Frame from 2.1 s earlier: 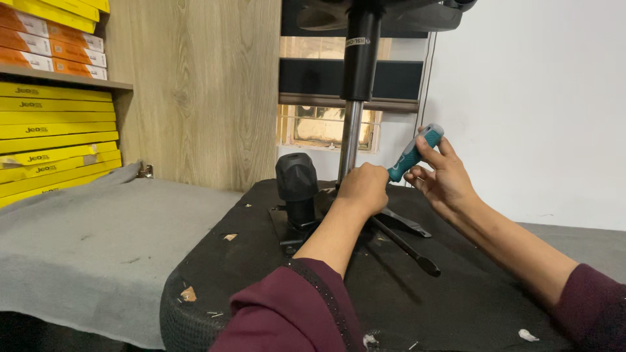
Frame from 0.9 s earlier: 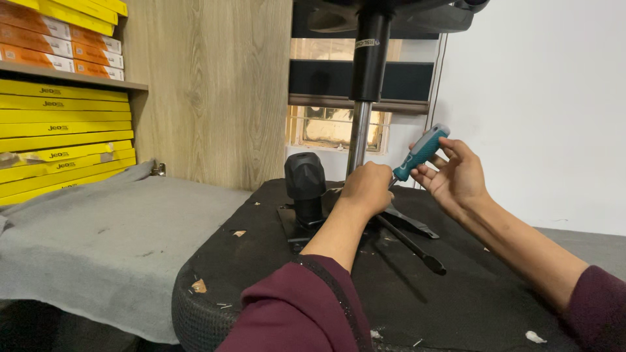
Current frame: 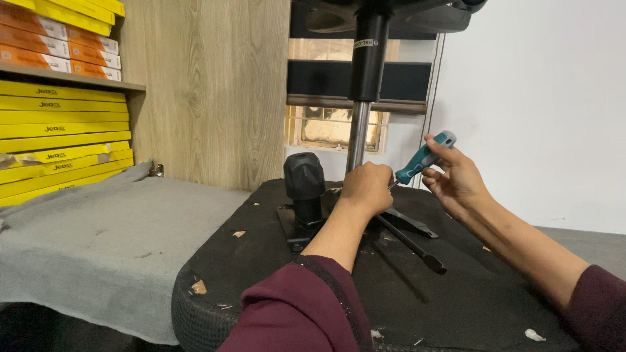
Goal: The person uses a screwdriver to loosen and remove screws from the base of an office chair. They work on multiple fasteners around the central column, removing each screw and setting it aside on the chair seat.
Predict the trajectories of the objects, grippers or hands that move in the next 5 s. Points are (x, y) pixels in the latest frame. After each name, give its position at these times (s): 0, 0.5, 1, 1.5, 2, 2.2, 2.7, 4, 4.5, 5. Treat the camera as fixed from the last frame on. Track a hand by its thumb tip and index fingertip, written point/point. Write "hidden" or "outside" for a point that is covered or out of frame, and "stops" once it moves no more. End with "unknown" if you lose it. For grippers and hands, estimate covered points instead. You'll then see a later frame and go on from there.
left hand: (381, 192)/(386, 184) (380, 196)/(384, 189) (392, 196)/(384, 188) (393, 201)/(384, 189) (392, 197)/(383, 183) (382, 192)/(384, 187) (385, 193)/(385, 187) (390, 204)/(385, 191) stops
right hand: (433, 141)/(424, 139) (434, 140)/(421, 146) (434, 139)/(429, 142) (442, 142)/(440, 148) (436, 146)/(434, 150) (433, 140)/(434, 148) (433, 142)/(429, 146) (430, 141)/(433, 151) stops

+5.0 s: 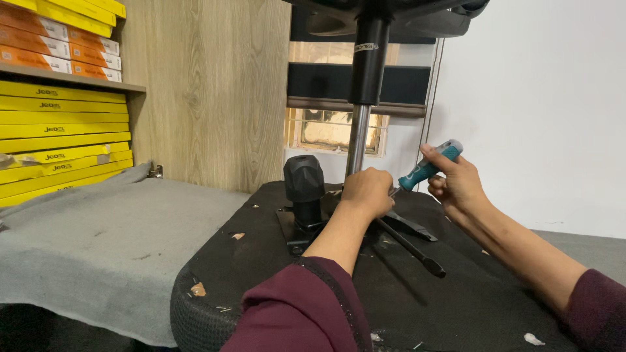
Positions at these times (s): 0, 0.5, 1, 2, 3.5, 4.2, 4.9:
left hand: (389, 202)/(384, 195) (383, 200)/(384, 193) (388, 199)/(384, 189) (379, 192)/(383, 180) (396, 206)/(382, 180) (382, 188)/(382, 174) (387, 195)/(383, 176)
right hand: (425, 146)/(429, 157) (425, 149)/(424, 150) (424, 152)/(425, 144) (431, 155)/(433, 145) (429, 146)/(433, 140) (429, 153)/(427, 140) (424, 148)/(423, 143)

